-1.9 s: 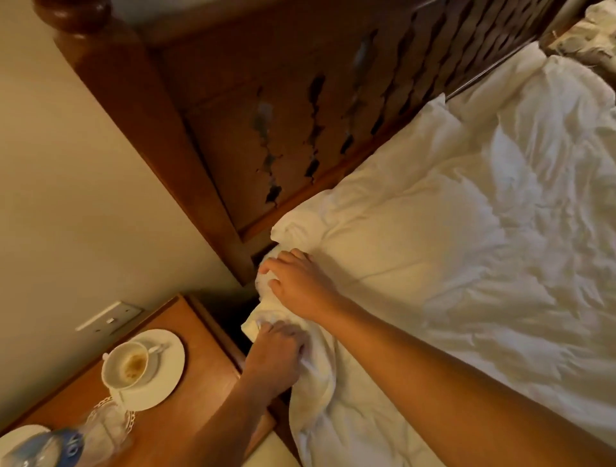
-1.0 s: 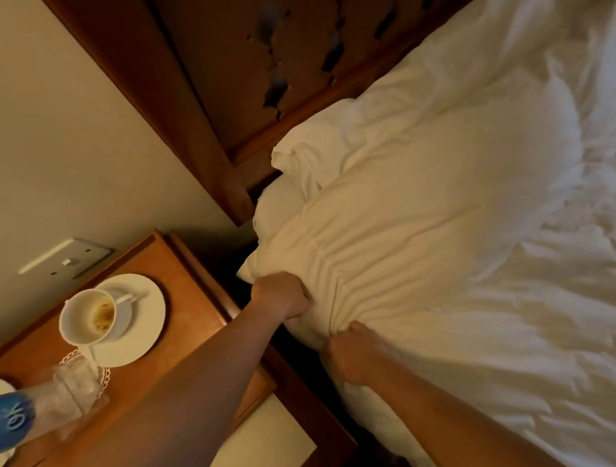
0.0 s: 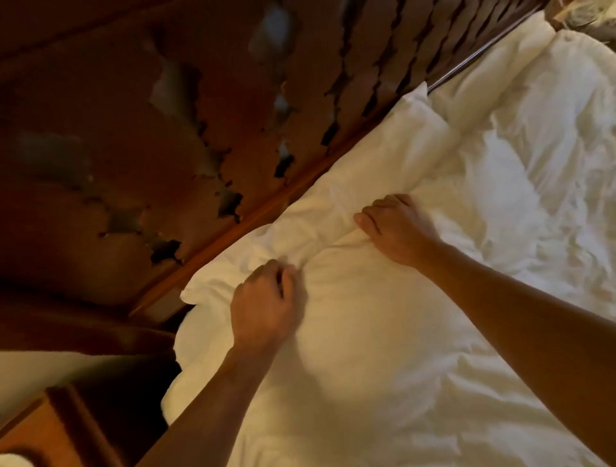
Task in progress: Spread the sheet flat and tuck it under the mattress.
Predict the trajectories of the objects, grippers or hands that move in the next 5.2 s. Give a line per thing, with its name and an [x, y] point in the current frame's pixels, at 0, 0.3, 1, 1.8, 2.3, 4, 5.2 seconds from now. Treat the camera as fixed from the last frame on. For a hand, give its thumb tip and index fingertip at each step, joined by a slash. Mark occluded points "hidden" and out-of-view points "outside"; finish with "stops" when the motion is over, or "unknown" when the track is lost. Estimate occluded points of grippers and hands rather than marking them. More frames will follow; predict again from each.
white quilted duvet: [443, 318] [508, 271] [546, 252] [454, 417] [402, 427] outside outside
left hand: [287, 265]/[289, 274] [414, 194]/[400, 206] [366, 228]/[352, 241] [239, 323]/[227, 320] outside outside outside
right hand: [361, 213]/[369, 228] [438, 165]/[437, 177] [446, 226]/[454, 204] outside/[317, 418] outside outside outside

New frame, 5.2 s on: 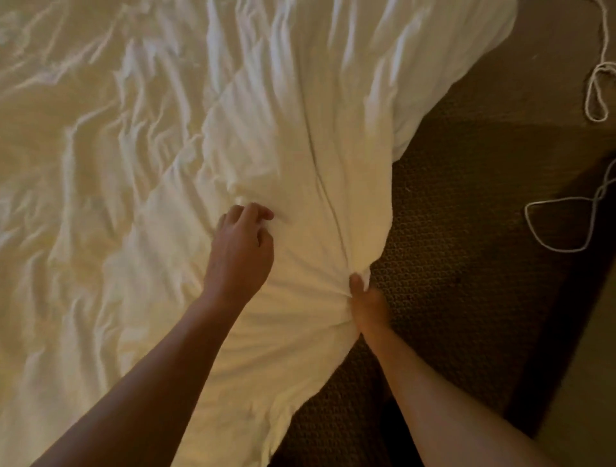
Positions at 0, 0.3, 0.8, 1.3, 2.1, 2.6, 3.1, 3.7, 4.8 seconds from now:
white quilted duvet: [183, 183] [212, 137] [267, 69] [304, 19] outside outside outside outside outside
left hand: [258, 229]/[269, 215] [292, 187]/[300, 169] [320, 139]/[312, 127] [382, 86]/[386, 64] [432, 4]/outside outside outside outside outside
right hand: [355, 271]/[352, 282] [372, 263]/[367, 274] [388, 145]/[381, 156] [436, 164]/[436, 186] [460, 76]/[462, 87] outside/[504, 31] outside/[532, 8] outside outside

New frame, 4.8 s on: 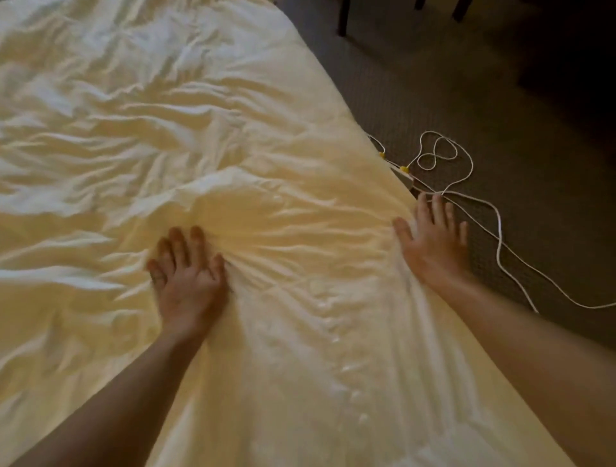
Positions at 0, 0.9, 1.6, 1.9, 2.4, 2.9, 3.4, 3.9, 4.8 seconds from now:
white quilted duvet: [231, 212] [204, 305] outside outside outside [38, 370] [50, 282] [55, 286] outside
left hand: [213, 257]/[189, 231] [324, 422]/[311, 369] outside outside outside outside outside outside outside
right hand: [400, 217]/[425, 194] [386, 407]/[385, 350] outside outside outside [206, 432]/[244, 372] [159, 303]/[186, 256] [163, 255]/[184, 221] outside

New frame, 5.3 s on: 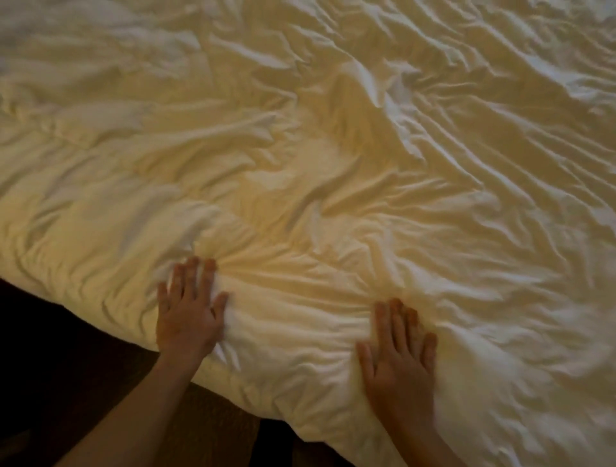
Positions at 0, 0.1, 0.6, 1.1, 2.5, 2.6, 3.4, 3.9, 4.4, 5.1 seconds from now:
white quilted duvet: [337, 193] [328, 178] [298, 150] [345, 113] [297, 106] [284, 98] [229, 34] [224, 64] [198, 72] [144, 117]
left hand: [220, 290]/[204, 262] [195, 272]/[174, 253] [214, 200]/[214, 173] [301, 142]/[311, 120] [216, 154]/[220, 135] [208, 160]/[213, 140] [197, 39]/[206, 21] [166, 27]/[166, 9] [126, 73]/[132, 58] [79, 180]/[83, 156]
right hand: [365, 348]/[385, 309] [388, 327]/[417, 301] [354, 237]/[390, 228] [354, 159]/[380, 140] [363, 178]/[393, 170] [332, 182]/[363, 173] [217, 45]/[237, 25] [262, 57]/[294, 53] [231, 112]/[263, 105] [153, 195]/[184, 177]

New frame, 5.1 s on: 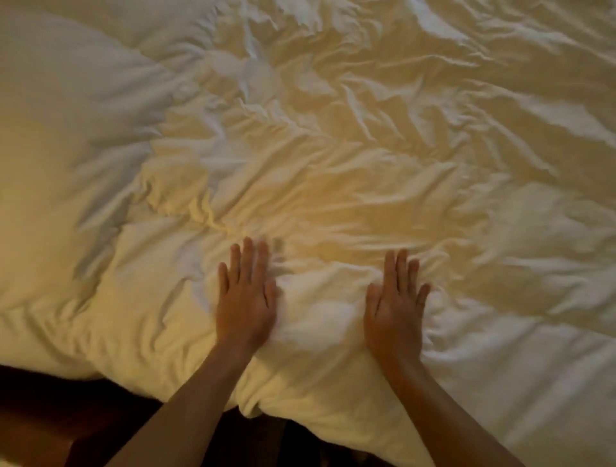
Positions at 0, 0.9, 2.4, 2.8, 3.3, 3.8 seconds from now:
white quilted duvet: [337, 193] [333, 124] [244, 6] [225, 61] [211, 118] [113, 140]
left hand: [266, 278]/[256, 245] [152, 235]/[147, 200] [89, 29]/[97, 8] [132, 131]/[146, 102] [113, 202]/[115, 162] outside
right hand: [375, 286]/[393, 256] [322, 242]/[348, 205] [204, 91]/[233, 83] [164, 165]/[183, 142] [151, 240]/[171, 206] [91, 296]/[119, 250]

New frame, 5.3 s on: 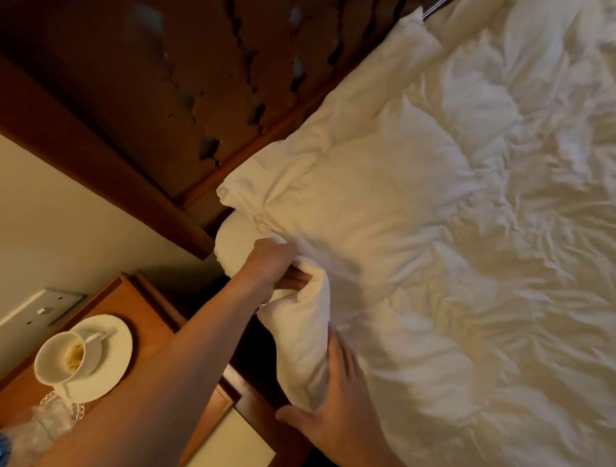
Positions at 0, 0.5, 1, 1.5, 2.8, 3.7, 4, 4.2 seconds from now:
white quilted duvet: [462, 250] [601, 199] outside outside [572, 86] [545, 112] [563, 99] [587, 91]
left hand: [294, 252]/[299, 260] [359, 163]/[368, 157] [492, 95]/[467, 95] outside/[498, 4] [458, 63]/[447, 73] [373, 104]/[367, 125] [398, 86]/[387, 82] [476, 65]/[473, 45]
right hand: [276, 411]/[333, 319] [464, 256]/[457, 249] [545, 117]/[537, 131] [575, 12]/[566, 33] [476, 60]/[477, 39] [416, 98]/[413, 74] [474, 72]/[482, 52] [522, 46]/[529, 38]

